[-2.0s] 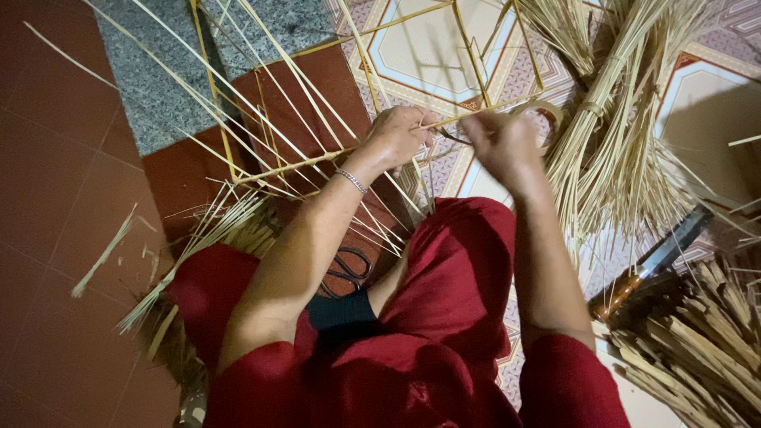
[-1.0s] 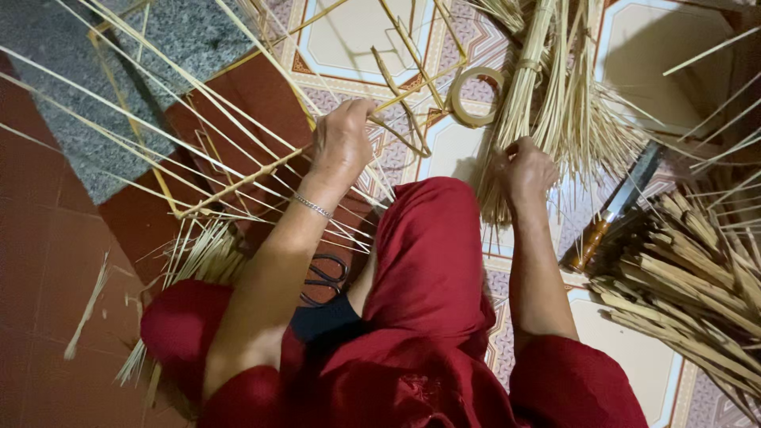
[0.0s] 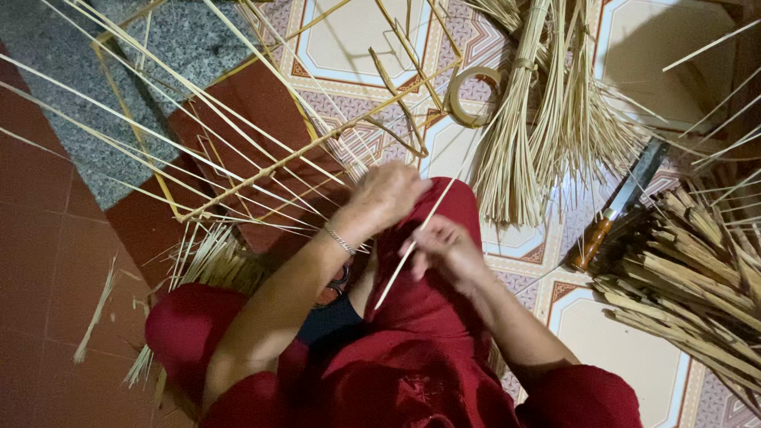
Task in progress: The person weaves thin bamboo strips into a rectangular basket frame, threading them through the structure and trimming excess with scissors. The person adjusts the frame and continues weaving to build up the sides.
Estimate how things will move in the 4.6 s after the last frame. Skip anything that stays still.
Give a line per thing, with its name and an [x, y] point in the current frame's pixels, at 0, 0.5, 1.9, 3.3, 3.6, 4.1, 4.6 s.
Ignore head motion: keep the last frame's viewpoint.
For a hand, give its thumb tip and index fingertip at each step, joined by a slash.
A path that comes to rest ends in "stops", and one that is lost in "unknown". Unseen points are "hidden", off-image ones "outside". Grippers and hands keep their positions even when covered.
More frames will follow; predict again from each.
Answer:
flat brown binding strip: [410, 125] [410, 125] [430, 114] [370, 80] [353, 55] [351, 104] [404, 129]
thin pale bamboo strip: [430, 216] [380, 262] [334, 59] [348, 83] [347, 84] [344, 96] [335, 94]
left hand: [420, 182]/[405, 201] [363, 273]/[366, 275] [359, 101]/[352, 105] [362, 114]/[364, 115] [364, 119]/[364, 117] [362, 117]/[367, 117] [364, 114]/[367, 111]
right hand: [418, 233]/[416, 240] [404, 208]/[404, 205] [481, 93]/[450, 90] [387, 113]/[385, 115] [388, 110]/[383, 123] [384, 143]/[389, 134] [396, 140]/[395, 145]

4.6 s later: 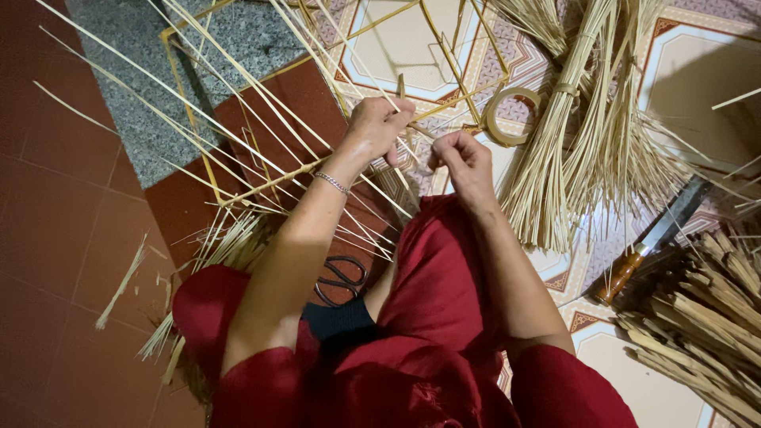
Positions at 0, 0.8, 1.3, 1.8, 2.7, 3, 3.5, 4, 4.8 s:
rectangular yellow basket frame: [333, 81] [339, 81] [336, 79] [338, 83] [338, 83] [335, 85] [337, 89] [334, 92] [348, 94]
flat brown binding strip: [446, 133] [427, 89] [469, 71] [472, 162] [459, 106] [447, 77] [449, 111] [458, 134] [458, 134]
thin pale bamboo strip: [383, 93] [401, 77] [414, 89] [398, 79] [393, 121] [408, 116] [389, 88] stops
left hand: [409, 115]/[411, 112] [417, 126]/[412, 104] [411, 130]/[419, 129] [421, 132]/[412, 107] [415, 135]/[424, 126] [416, 133]/[425, 130] [380, 112]/[368, 87] [418, 122]/[429, 115] [426, 123]/[435, 113]
right hand: [437, 143]/[436, 148] [436, 72]/[455, 58] [431, 119]/[442, 118] [499, 151]/[498, 162] [479, 29]/[460, 53] [450, 130]/[446, 123] [443, 146]/[449, 147] [531, 177]/[544, 179] [539, 194]/[536, 200]

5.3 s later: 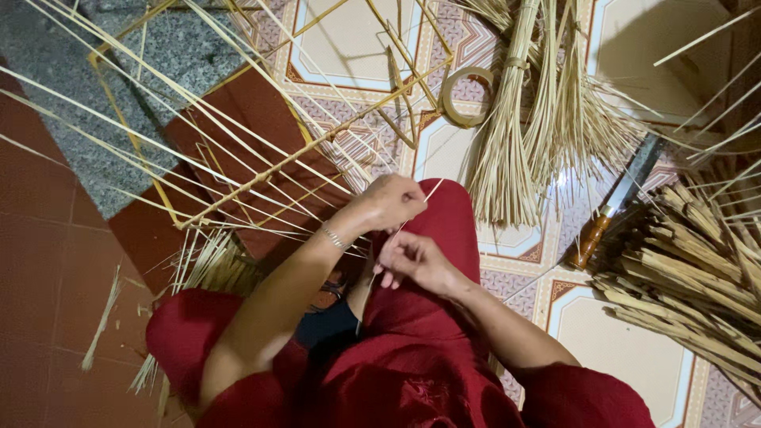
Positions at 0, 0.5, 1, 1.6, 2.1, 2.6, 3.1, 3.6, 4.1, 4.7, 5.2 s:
rectangular yellow basket frame: [274, 90] [274, 90] [274, 90] [277, 79] [286, 79] [282, 83] [277, 86] [279, 83] [275, 82] [281, 79] [281, 86]
flat brown binding strip: [408, 117] [416, 114] [403, 129] [406, 129] [386, 67] [394, 52] [403, 124] [383, 140] [394, 126] [389, 69] [380, 37]
thin pale bamboo strip: [419, 207] [258, 212] [290, 30] [341, 57] [350, 56] [363, 66] [348, 57] [356, 67] [345, 71] [378, 68] [385, 82]
left hand: [421, 203]/[416, 209] [262, 206]/[270, 211] [276, 8]/[274, 1] [369, 81]/[366, 85] [374, 93]/[372, 87] [378, 101]/[383, 97] [379, 101]/[382, 108] [378, 99]/[381, 104] [376, 109]/[378, 72] [382, 111]/[380, 91] [378, 115]/[387, 114]
right hand: [387, 255]/[384, 261] [416, 151]/[419, 127] [411, 153]/[418, 151] [421, 142]/[433, 153] [430, 39]/[412, 46] [415, 40]/[410, 65] [394, 136]/[397, 131] [386, 140]/[383, 142] [402, 112]/[404, 113] [395, 52]/[403, 49] [393, 36]/[403, 45]

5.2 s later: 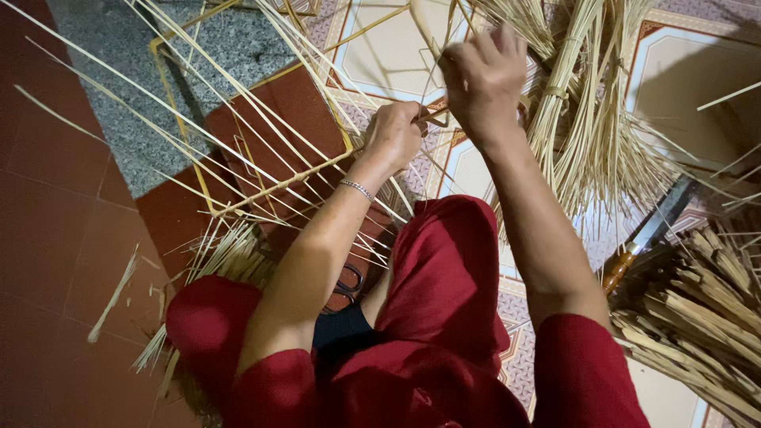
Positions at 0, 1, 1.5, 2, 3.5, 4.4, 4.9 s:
rectangular yellow basket frame: [326, 88] [327, 86] [318, 92] [302, 104] [277, 96] [288, 84] [288, 84]
flat brown binding strip: [430, 48] [527, 30] [441, 117] [440, 125] [425, 167] stops
thin pale bamboo strip: hidden hidden hidden hidden hidden [484, 211] [422, 236]
left hand: [415, 122]/[423, 121] [422, 120]/[428, 108] [424, 119]/[426, 86] [197, 228]/[172, 219] [362, 132]/[373, 121] [428, 166]/[428, 169] [411, 250]/[410, 251]
right hand: [441, 47]/[450, 57] [458, 61]/[449, 56] [442, 127]/[447, 123] [465, 120]/[477, 120] [499, 170]/[501, 171] [479, 226]/[473, 233] [390, 279]/[386, 271]

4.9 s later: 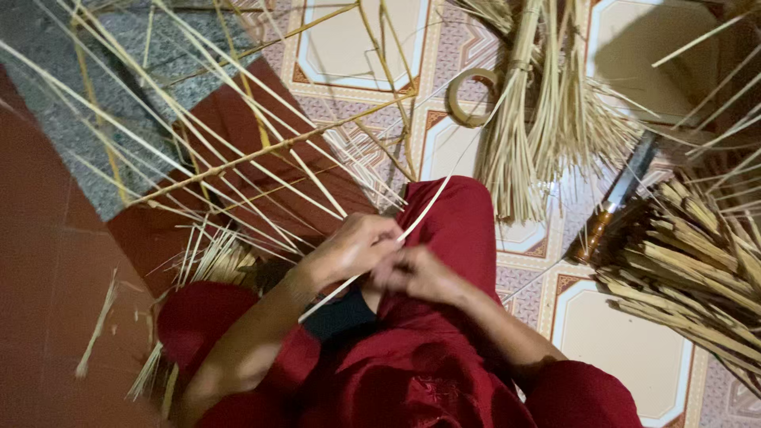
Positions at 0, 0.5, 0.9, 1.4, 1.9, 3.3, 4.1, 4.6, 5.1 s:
flat brown binding strip: [404, 157] [391, 141] [387, 147] [381, 148] [374, 150] [351, 59] [350, 152] [376, 169] [369, 114]
thin pale bamboo strip: [410, 228] [71, 156] [190, 28] [333, 73] [323, 71] [330, 83] [326, 88] [328, 87] [338, 97]
left hand: [401, 244]/[400, 245] [162, 239]/[156, 233] [261, 48]/[267, 44] [354, 105]/[351, 108] [340, 93]/[338, 99] [356, 119]/[358, 112] [354, 124]/[355, 114] [345, 135]/[354, 105] [354, 130]/[357, 106]
right hand: [383, 275]/[378, 267] [393, 152]/[394, 140] [391, 158]/[393, 158] [376, 160]/[375, 154] [384, 162]/[389, 164] [375, 140]/[375, 139] [355, 146]/[361, 145] [369, 125]/[367, 132] [370, 106]/[381, 106]

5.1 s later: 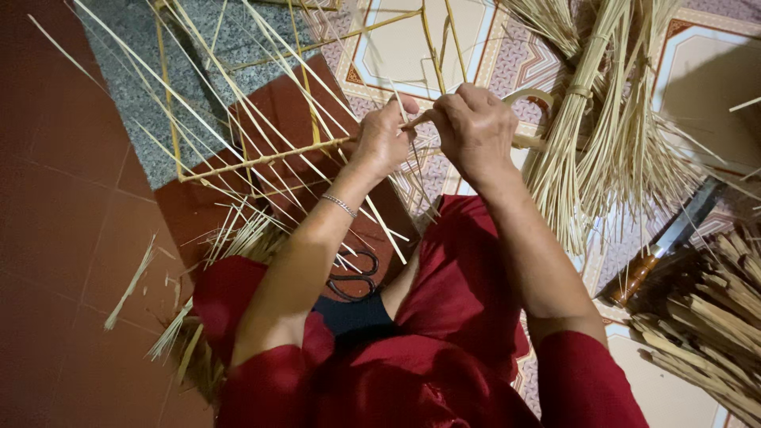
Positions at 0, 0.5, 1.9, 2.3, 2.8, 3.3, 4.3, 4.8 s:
flat brown binding strip: [434, 117] [474, 102] [507, 64] [497, 50] [447, 120] [457, 146] stops
thin pale bamboo strip: hidden hidden hidden hidden hidden hidden [468, 222] [443, 229]
left hand: [408, 131]/[414, 108] [412, 129]/[413, 112] [411, 125]/[419, 108] [411, 130]/[421, 130] [385, 120]/[373, 98] [411, 124]/[426, 115] [461, 172]/[448, 184] [438, 237]/[436, 241]
right hand: [431, 109]/[442, 111] [432, 93]/[449, 99] [429, 88]/[443, 78] [433, 130]/[439, 131] [426, 145]/[434, 146] [532, 164]/[544, 171] [457, 231]/[450, 235] [408, 274]/[408, 266]

